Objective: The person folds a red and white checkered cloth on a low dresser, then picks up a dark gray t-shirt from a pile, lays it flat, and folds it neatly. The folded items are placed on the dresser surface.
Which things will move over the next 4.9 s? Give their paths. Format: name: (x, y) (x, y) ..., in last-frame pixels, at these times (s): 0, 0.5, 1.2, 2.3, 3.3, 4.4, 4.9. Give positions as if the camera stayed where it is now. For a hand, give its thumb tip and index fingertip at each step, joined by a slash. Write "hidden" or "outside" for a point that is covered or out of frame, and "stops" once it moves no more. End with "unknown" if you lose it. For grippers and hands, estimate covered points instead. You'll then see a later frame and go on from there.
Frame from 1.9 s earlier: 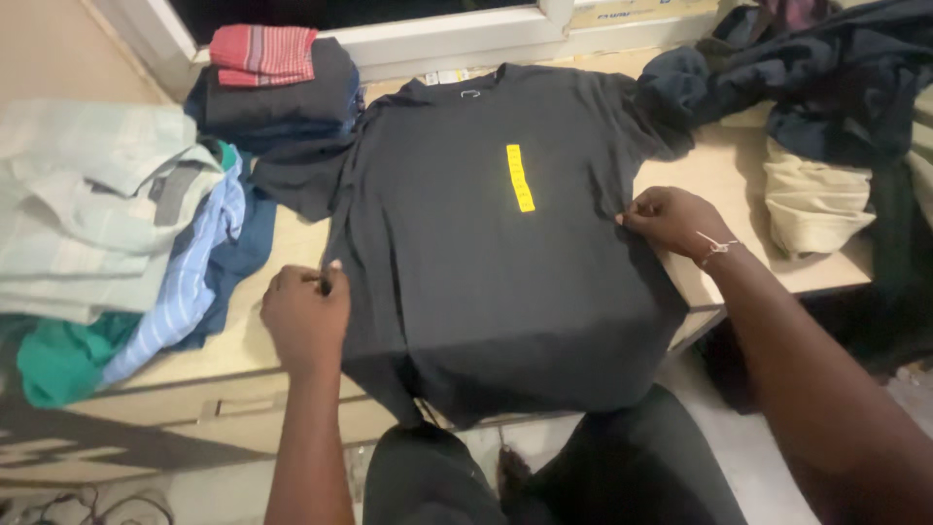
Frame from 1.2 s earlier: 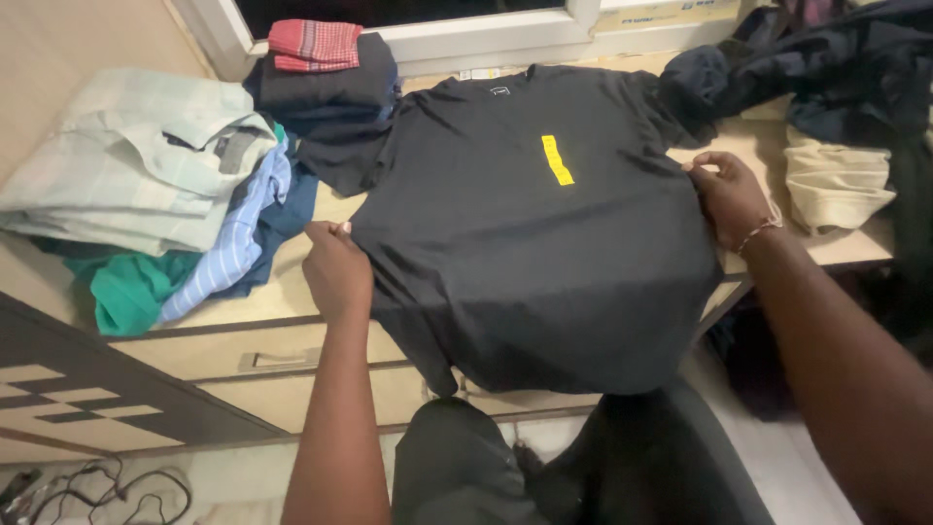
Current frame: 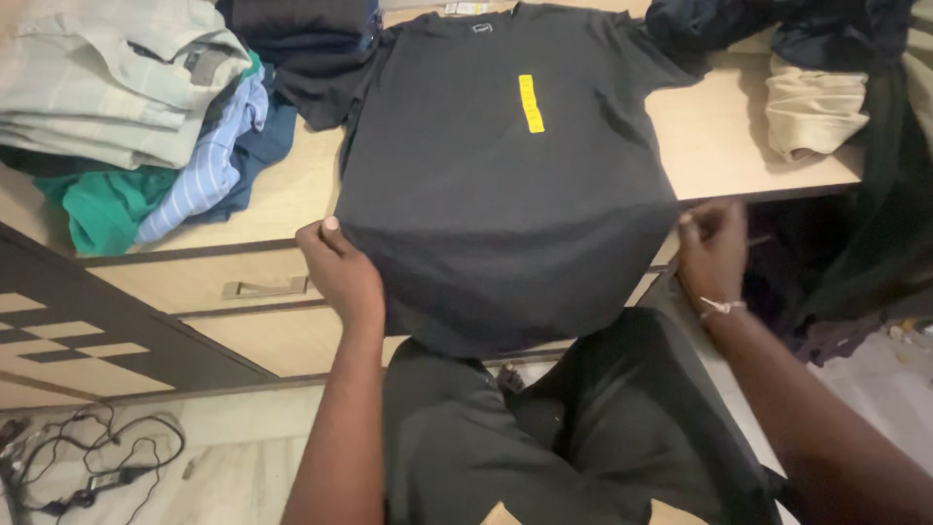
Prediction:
dark gray t-shirt with yellow sticker: (504, 178) (500, 188) (501, 199) (507, 199) (516, 210) (543, 209) (519, 200)
left hand: (329, 221)/(330, 227) (320, 224)/(319, 234) (338, 234)/(321, 252) (322, 229)/(312, 241) (327, 242)/(305, 227) (410, 159)/(375, 133) (520, 97)/(501, 68)
right hand: (685, 219)/(701, 214) (649, 255)/(630, 257) (679, 260)/(669, 259) (718, 194)/(718, 209) (715, 188)/(732, 165) (655, 149)/(669, 122) (707, 94)/(742, 85)

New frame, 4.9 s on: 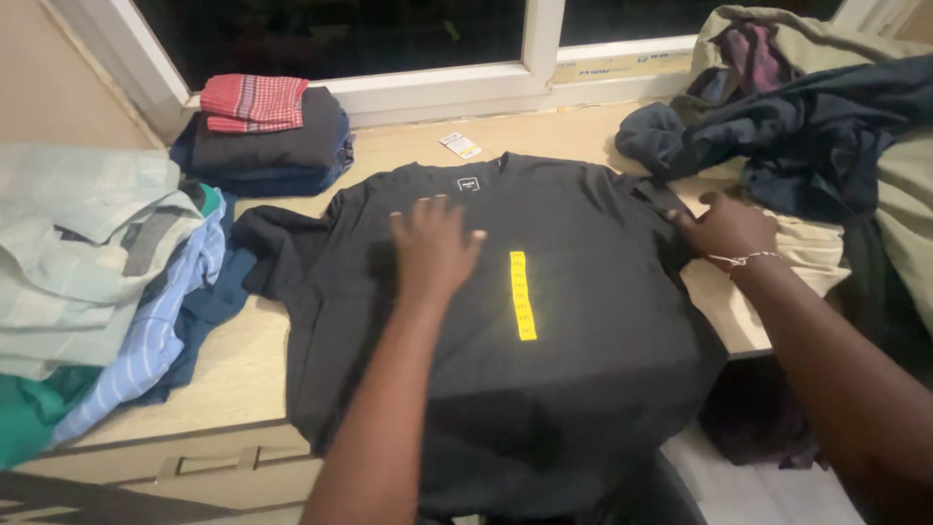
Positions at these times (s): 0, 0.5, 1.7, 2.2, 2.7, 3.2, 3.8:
dark gray t-shirt with yellow sticker: (488, 335) (480, 330) (478, 332) (483, 318) (483, 294) (501, 268) (495, 280)
left hand: (479, 236)/(458, 207) (593, 256)/(578, 212) (540, 198)/(538, 185) (571, 220)/(543, 181) (563, 198)/(535, 162) (553, 167)/(529, 136) (632, 218)/(608, 175)
right hand: (671, 217)/(705, 204) (697, 176)/(711, 183) (575, 215)/(583, 183) (602, 195)/(609, 169) (646, 261)/(655, 249) (672, 254)/(683, 242) (655, 273)/(670, 264)

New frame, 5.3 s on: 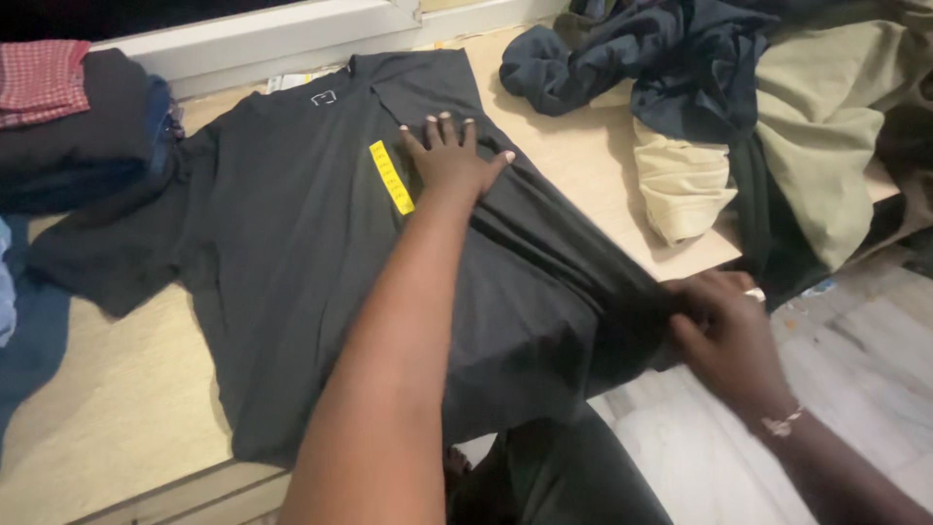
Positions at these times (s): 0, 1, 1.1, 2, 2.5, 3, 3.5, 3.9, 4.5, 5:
dark gray t-shirt with yellow sticker: (391, 260) (388, 266) (391, 265) (395, 271) (377, 283) (375, 273) (358, 271) (374, 265) (373, 264) (361, 257)
left hand: (509, 156)/(468, 120) (484, 134)/(473, 137) (481, 137)/(467, 135) (374, 243)/(340, 209) (171, 250)/(154, 245) (64, 236)/(42, 244) (106, 184)/(90, 164) (127, 188)/(141, 193) (196, 213)/(180, 226) (196, 225)/(185, 242)
right hand: (679, 323)/(667, 290) (628, 421)/(605, 406) (632, 373)/(616, 370) (518, 233)/(520, 207) (343, 262)/(341, 218) (345, 262)/(342, 218) (143, 146)/(175, 148) (171, 191)/(208, 167) (221, 121)/(224, 110) (214, 198)/(226, 185)

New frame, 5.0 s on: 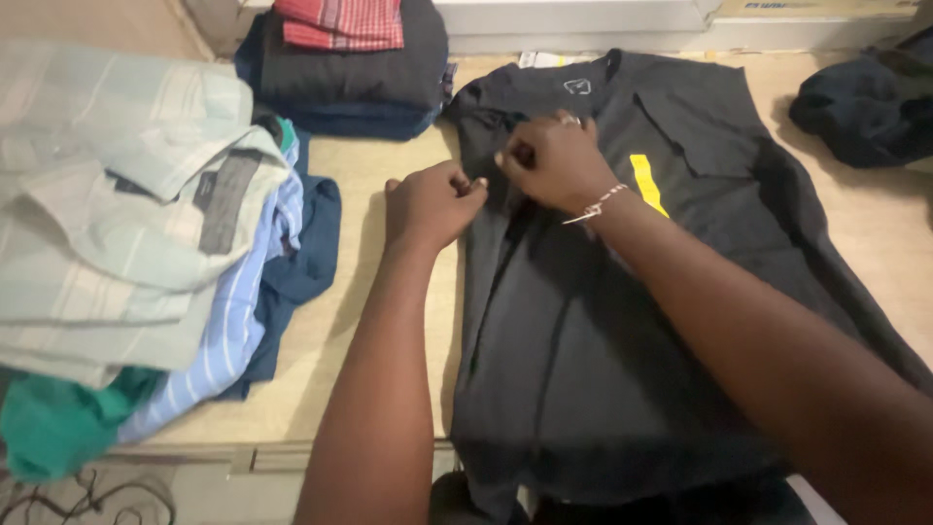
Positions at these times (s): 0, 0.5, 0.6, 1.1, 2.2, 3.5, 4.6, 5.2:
dark gray t-shirt with yellow sticker: (634, 270) (647, 290) (651, 287) (650, 295) (635, 317) (683, 324) (669, 303) (663, 267)
left hand: (485, 186)/(464, 198) (511, 261)/(481, 229) (510, 277)/(477, 254) (485, 250)/(460, 248) (475, 361)/(455, 335) (619, 522)/(599, 497) outside/(592, 499) (497, 176)/(493, 178)
right hand: (505, 163)/(515, 152) (537, 210)/(504, 170) (532, 212)/(501, 183) (522, 182)/(511, 156) (537, 170)/(514, 139) (546, 147)/(534, 131) (566, 132)/(582, 92) (570, 114)/(577, 104)

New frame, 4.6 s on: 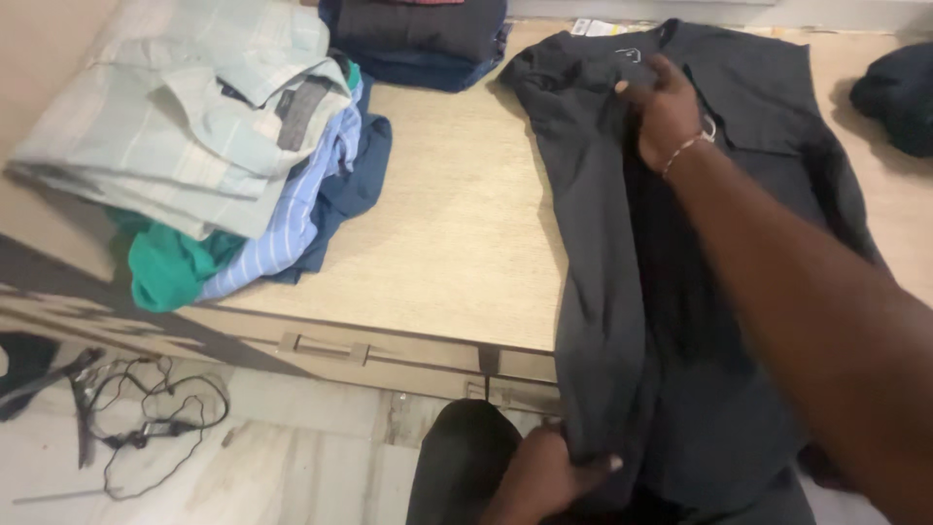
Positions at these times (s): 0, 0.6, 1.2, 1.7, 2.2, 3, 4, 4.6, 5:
dark gray t-shirt with yellow sticker: (700, 255) (704, 230) (709, 223) (703, 220) (696, 223) (703, 223) (705, 218) (699, 211) (705, 209)
left hand: (610, 469)/(597, 428) (544, 114)/(542, 119) (571, 76)/(556, 36) (591, 68)/(581, 79) (619, 89)/(601, 63) (624, 85)/(601, 54) (649, 34)/(604, 10) (700, 73)/(678, 32) (688, 60)/(666, 30)
right hand: (622, 87)/(644, 49) (628, 69)/(637, 61) outside outside/(664, 3) (637, 64)/(646, 56) (678, 94)/(691, 71) (711, 60)/(733, 69) (737, 128)/(758, 57) (746, 137)/(761, 107)

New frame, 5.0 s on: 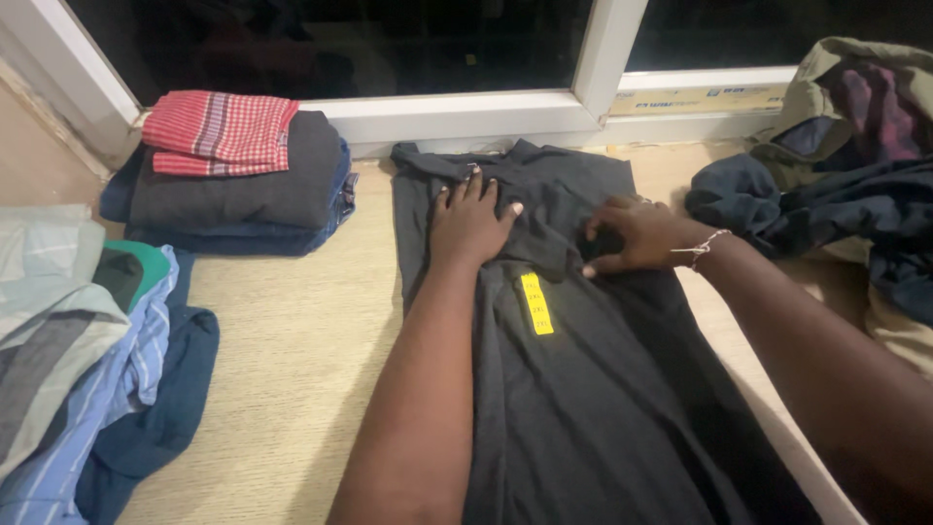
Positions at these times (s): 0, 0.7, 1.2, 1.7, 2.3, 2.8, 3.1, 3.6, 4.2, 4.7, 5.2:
dark gray t-shirt with yellow sticker: (576, 347) (592, 343) (565, 350) (561, 366) (549, 366) (553, 395) (545, 406) (552, 433) (550, 491) (561, 506) outside
left hand: (518, 205)/(492, 176) (539, 201)/(531, 166) (526, 180)/(510, 188) (516, 167)/(503, 174) (497, 159)/(483, 160) (604, 310)/(572, 252) (598, 350)/(572, 294) (580, 337)/(563, 286) outside outside outside
right hand: (590, 275)/(595, 240) (716, 151)/(687, 152) (554, 272)/(562, 174) (690, 308)/(697, 291) (679, 424)/(686, 397) (665, 422)/(685, 398) (717, 487)/(731, 443) outside outside outside outside

